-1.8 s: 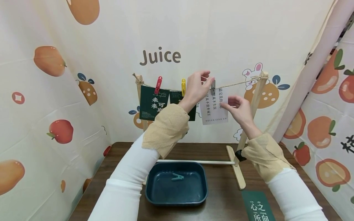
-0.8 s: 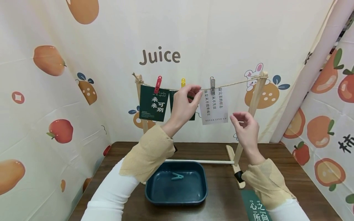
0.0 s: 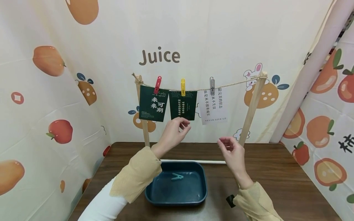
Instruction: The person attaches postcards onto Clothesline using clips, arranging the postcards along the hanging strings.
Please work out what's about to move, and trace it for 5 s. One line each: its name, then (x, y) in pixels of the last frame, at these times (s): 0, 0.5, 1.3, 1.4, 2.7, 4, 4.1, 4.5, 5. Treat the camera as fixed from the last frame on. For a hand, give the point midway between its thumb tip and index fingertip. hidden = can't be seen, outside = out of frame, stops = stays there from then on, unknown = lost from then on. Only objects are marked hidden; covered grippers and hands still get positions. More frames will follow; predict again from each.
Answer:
left hand: (190, 126) (183, 141) (175, 163) (175, 164) (175, 179) stops
right hand: (220, 141) (214, 155) (208, 170) (208, 171) (204, 180) stops

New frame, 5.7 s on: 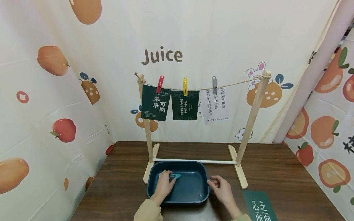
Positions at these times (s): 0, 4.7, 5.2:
teal clothespin: (175, 176) (201, 154) (208, 140)
green postcard reading 心之所向: (260, 209) (260, 195) (259, 178)
left hand: (174, 178) (203, 154) (211, 140)
right hand: (209, 182) (263, 189) (263, 172)

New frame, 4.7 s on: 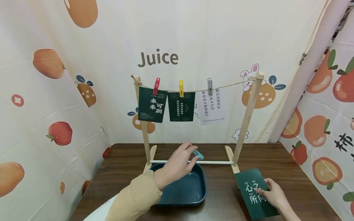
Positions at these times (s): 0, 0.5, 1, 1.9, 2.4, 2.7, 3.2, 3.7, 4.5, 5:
teal clothespin: (198, 154) (205, 140) (212, 127) (220, 105) (226, 95) (227, 89) (230, 83) (233, 77) (238, 76) (240, 74)
green postcard reading 心之所向: (256, 193) (254, 177) (253, 163) (252, 144) (251, 134) (250, 129) (251, 122) (252, 116) (248, 108) (247, 105)
left hand: (199, 154) (207, 140) (215, 123) (225, 101) (231, 90) (232, 86) (236, 81) (239, 78) (242, 70) (244, 66)
right hand: (259, 188) (259, 171) (259, 158) (259, 139) (258, 128) (257, 123) (259, 117) (258, 111) (254, 104) (253, 101)

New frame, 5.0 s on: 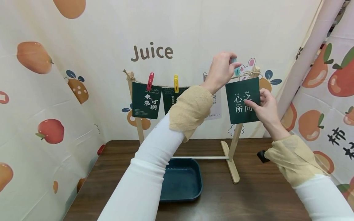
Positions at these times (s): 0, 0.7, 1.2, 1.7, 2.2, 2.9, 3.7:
teal clothespin: (236, 69) (239, 70) (239, 72) (240, 75) stops

